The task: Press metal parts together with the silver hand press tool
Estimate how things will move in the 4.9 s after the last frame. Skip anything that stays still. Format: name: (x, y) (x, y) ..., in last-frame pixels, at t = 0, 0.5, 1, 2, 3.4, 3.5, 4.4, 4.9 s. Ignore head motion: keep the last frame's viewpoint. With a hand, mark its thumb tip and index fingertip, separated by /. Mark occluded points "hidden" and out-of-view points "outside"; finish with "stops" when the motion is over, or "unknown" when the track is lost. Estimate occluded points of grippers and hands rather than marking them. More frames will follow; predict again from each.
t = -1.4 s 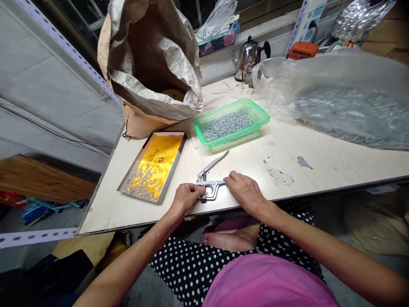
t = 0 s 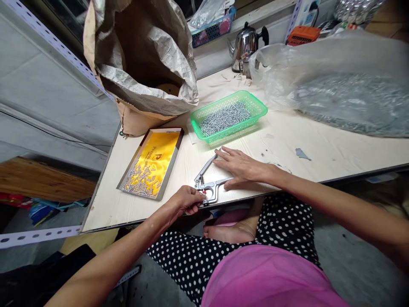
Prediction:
silver hand press tool: (213, 185) (213, 185) (213, 185) (218, 178) (205, 182) (203, 184) (205, 189) (208, 187)
left hand: (212, 197)/(201, 204) (212, 196)/(201, 204) (206, 192)/(199, 202) (222, 178)/(217, 175) (245, 203)/(234, 182) (245, 204)/(234, 181) (151, 172)/(155, 175) (198, 192)/(195, 198)
right hand: (225, 187)/(214, 163) (226, 182)/(216, 163) (227, 182)/(224, 170) (225, 173)/(226, 172) (197, 199)/(200, 197) (194, 203)/(197, 203) (215, 179)/(211, 177) (217, 185)/(218, 185)

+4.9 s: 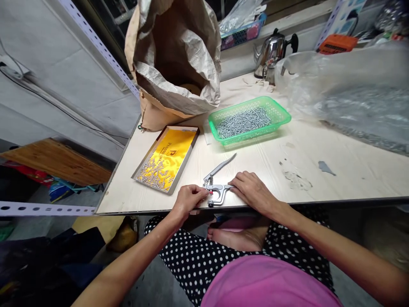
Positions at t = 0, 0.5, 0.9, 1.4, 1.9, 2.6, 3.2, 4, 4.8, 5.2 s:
silver hand press tool: (221, 188) (222, 187) (222, 188) (221, 188) (222, 187) (230, 184) (228, 184) (216, 185) (215, 186) (213, 187)
left hand: (211, 191)/(207, 196) (218, 193)/(209, 200) (218, 196)/(210, 203) (219, 196)/(210, 203) (216, 193)/(208, 204) (230, 193)/(232, 169) (232, 185)/(229, 181) (255, 209)/(247, 186) (255, 216)/(244, 188) (242, 207)/(237, 187)
right hand: (230, 187)/(231, 187) (231, 187)/(233, 187) (232, 188)/(234, 187) (231, 192)/(224, 163) (232, 189)/(233, 176) (239, 194)/(235, 172) (236, 183)/(238, 182) (229, 161)/(230, 161) (204, 195)/(205, 197) (202, 145)/(203, 149)

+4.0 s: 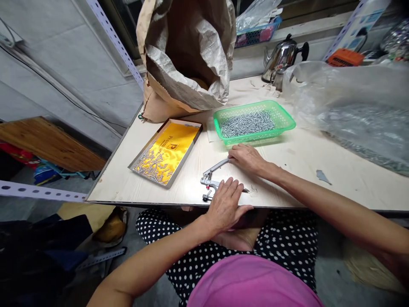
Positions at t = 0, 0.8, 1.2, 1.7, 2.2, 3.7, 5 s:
left hand: (253, 210)/(247, 187) (252, 217)/(243, 188) (241, 207)/(237, 186) (161, 156)/(158, 158) (156, 160)/(159, 162) (215, 190)/(207, 195) (213, 196)/(205, 200)
right hand: (230, 160)/(231, 161) (202, 191)/(203, 194) (208, 140)/(209, 145) (235, 170)/(232, 168) (233, 193)/(230, 188) (233, 189)/(230, 186) (228, 192)/(224, 166)

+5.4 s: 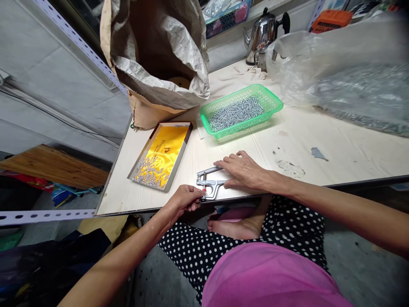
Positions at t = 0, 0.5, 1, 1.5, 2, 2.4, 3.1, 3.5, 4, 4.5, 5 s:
silver hand press tool: (213, 182) (219, 182) (222, 179) (219, 175) (212, 175) (208, 180) (206, 176) (205, 184) (205, 184) (208, 180) (209, 181)
left hand: (208, 191)/(199, 200) (219, 188)/(222, 172) (225, 185)/(223, 169) (224, 172)/(219, 171) (228, 182)/(224, 167) (244, 197)/(234, 176) (185, 194)/(189, 190) (159, 172)/(159, 174) (161, 170)/(163, 171) (201, 187)/(198, 191) (205, 189)/(198, 197)
right hand: (224, 184)/(217, 168) (225, 186)/(217, 164) (232, 184)/(232, 170) (228, 165)/(229, 169) (226, 173)/(222, 160) (218, 153)/(218, 154) (197, 190)/(199, 190) (183, 161)/(184, 161) (213, 157)/(212, 155) (217, 182)/(218, 182) (218, 181)/(219, 182)

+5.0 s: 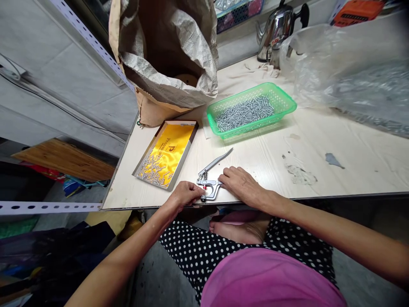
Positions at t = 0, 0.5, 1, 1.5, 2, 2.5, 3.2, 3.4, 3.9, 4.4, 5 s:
silver hand press tool: (214, 182) (215, 184) (215, 184) (215, 184) (225, 180) (226, 177) (226, 177) (214, 179) (207, 186) (207, 185) (210, 188)
left hand: (209, 191)/(201, 198) (213, 195)/(202, 200) (214, 194)/(201, 200) (205, 187)/(201, 192) (222, 189)/(226, 166) (229, 187)/(224, 170) (228, 184)/(224, 172) (236, 196)/(234, 179) (253, 210)/(244, 188) (253, 218)/(245, 188) (184, 175)/(185, 177)
right hand: (223, 183)/(224, 184) (223, 189)/(220, 180) (225, 188)/(216, 162) (224, 185)/(216, 167) (232, 190)/(226, 165) (241, 184)/(237, 171) (233, 182)/(232, 169) (234, 172)/(233, 165) (208, 176)/(206, 175) (190, 190)/(191, 193) (220, 150)/(218, 147)

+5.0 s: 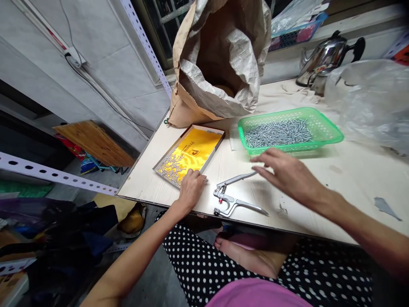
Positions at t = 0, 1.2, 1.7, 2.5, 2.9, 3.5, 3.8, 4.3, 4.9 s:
left hand: (207, 180)/(206, 182) (187, 174)/(190, 177) (190, 179)/(190, 182) (223, 201)/(219, 204) (221, 203)/(218, 207) (226, 207)/(217, 209) stops
right hand: (257, 164)/(252, 161) (257, 213)/(249, 207) (256, 213)/(249, 205) (247, 205)/(243, 201) (248, 205)/(244, 201) (244, 205)/(243, 175) (244, 207)/(237, 175) (244, 204)/(239, 178) (252, 180)/(248, 182)

